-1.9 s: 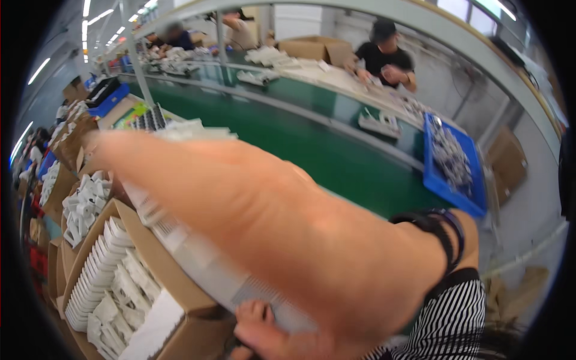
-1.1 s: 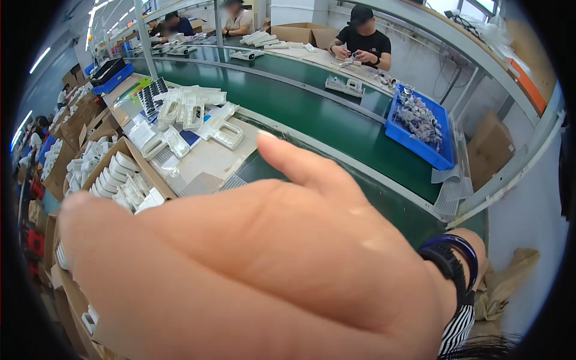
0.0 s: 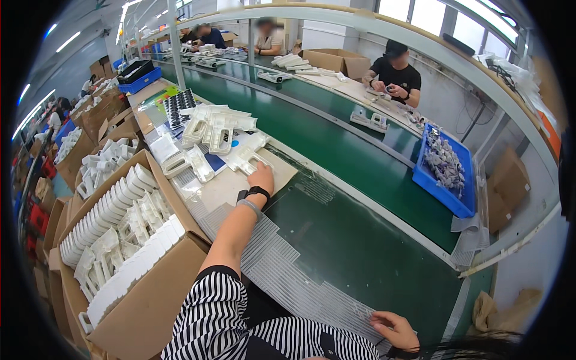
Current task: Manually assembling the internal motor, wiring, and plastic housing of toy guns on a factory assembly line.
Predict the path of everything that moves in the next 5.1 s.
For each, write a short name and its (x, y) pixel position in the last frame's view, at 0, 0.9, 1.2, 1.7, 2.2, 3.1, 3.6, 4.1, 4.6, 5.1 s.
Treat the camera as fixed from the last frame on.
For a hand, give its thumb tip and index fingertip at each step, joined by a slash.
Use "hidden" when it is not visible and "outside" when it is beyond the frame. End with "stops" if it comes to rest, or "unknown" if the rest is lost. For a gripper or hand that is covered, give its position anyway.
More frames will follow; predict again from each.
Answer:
white toy gun housing shell: (248, 154) (336, 241) stops
white toy gun housing shell: (226, 129) (226, 129) (226, 129) (229, 132) (253, 183) (262, 206) (266, 224) stops
white toy gun housing shell: hidden (213, 100) (213, 100) (220, 105) (245, 124) (264, 151) (292, 176) (298, 181) stops
white toy gun housing shell: hidden hidden hidden (201, 126) (213, 146) (226, 166) (241, 177) stops
white toy gun housing shell: hidden hidden hidden hidden (203, 122) (226, 129) (254, 141) (262, 135) stops
white toy gun housing shell: hidden hidden hidden hidden hidden (204, 134) (223, 138) (229, 139) stops
white toy gun housing shell: (192, 162) (192, 162) (192, 162) (192, 162) (192, 162) (192, 162) (202, 188) (210, 178) stops
left hand: (269, 178)/(266, 172) (202, 130)/(195, 130) (174, 142)/(169, 140) (182, 149)/(185, 141) (205, 136)/(194, 136) (218, 163)/(214, 146) (242, 165)/(238, 153) (192, 122)/(184, 125) (184, 131)/(181, 120) (182, 125)/(182, 126)
right hand: (374, 326)/(372, 315) (337, 280)/(349, 248) (344, 279)/(349, 252) (350, 271)/(352, 251) (349, 276)/(358, 253) (347, 277)/(351, 250) (349, 274)/(352, 252) (354, 281)/(356, 260) (361, 293)/(361, 277) (358, 285)/(358, 268)

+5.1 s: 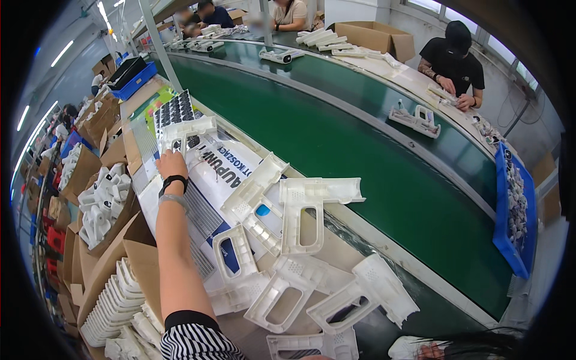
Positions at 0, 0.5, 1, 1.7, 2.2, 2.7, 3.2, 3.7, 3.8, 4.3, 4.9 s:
white toy gun housing shell: (409, 348) (409, 348) outside outside outside stops
white toy gun housing shell: (185, 133) (231, 182) (320, 278) (387, 355) stops
left hand: (177, 160)/(177, 160) (234, 226)/(219, 215) (288, 319)/(269, 316) outside outside outside unknown
right hand: outside/(418, 353) outside/(414, 348) outside unknown

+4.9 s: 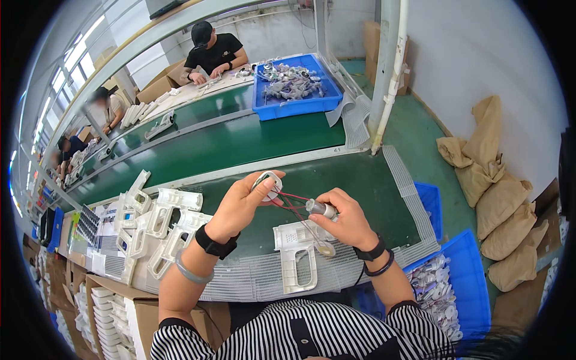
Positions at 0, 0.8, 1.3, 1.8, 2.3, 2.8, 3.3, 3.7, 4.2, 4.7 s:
wired motor and pump assembly: (301, 205) (304, 215) (310, 232) (358, 250) (306, 227) (305, 233) stops
left hand: (272, 178)/(283, 176) (279, 176)/(291, 181) (292, 186)/(304, 190) (327, 248)/(329, 245) (265, 230)/(274, 228) (273, 242)/(269, 238) (271, 245)/(262, 242) (272, 242)/(264, 240) (273, 244)/(265, 228) (276, 245)/(270, 226)
right hand: (313, 219)/(317, 204) (321, 229)/(315, 223) (335, 251)/(304, 251) (370, 266)/(373, 247) (308, 235)/(310, 221) (316, 238)/(312, 226) (315, 244)/(311, 232) stops

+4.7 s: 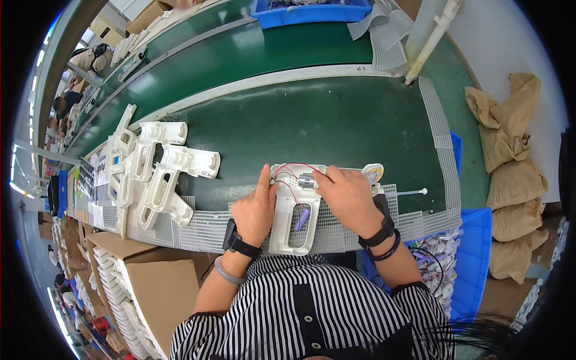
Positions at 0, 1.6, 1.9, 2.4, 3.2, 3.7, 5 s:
left hand: (273, 189)/(265, 166) (283, 188)/(268, 162) (284, 184)/(269, 160) (275, 189)/(260, 165) (275, 190)/(261, 165) (274, 191)/(263, 165) (270, 180)/(268, 166)

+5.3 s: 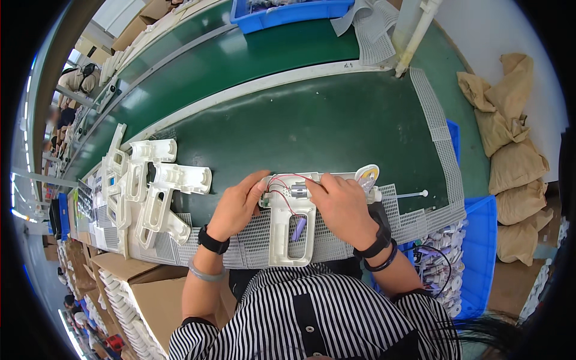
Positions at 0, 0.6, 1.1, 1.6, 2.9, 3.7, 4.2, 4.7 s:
left hand: (266, 184)/(266, 175) (263, 188)/(263, 180) (259, 190)/(261, 183) (261, 194)/(259, 185) (257, 190)/(259, 178) (265, 194)/(259, 175) (276, 230)/(277, 210) (296, 222)/(294, 213)

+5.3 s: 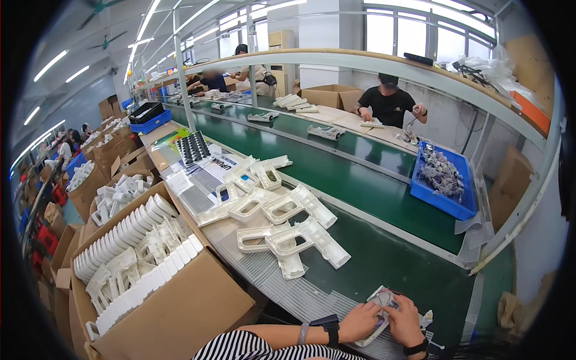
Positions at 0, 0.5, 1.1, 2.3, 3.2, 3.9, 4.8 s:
white toy gun housing shell: (379, 310) (378, 315) (378, 315) (378, 315) (395, 316) stops
wired motor and pump assembly: (387, 301) (389, 308) (390, 306) (392, 307) (397, 310) (396, 325) (409, 310)
left hand: (374, 325)/(373, 321) (369, 318)/(370, 312) (356, 328)/(367, 315) (354, 327)/(367, 313) (377, 296)/(388, 286) (422, 337)/(418, 329) (428, 299)/(428, 289)
right hand: (390, 319)/(384, 309) (389, 323)/(389, 309) (381, 316)/(376, 305) (372, 311)/(373, 308) (424, 318)/(428, 309) (383, 347)/(385, 341) (396, 342)/(400, 332)

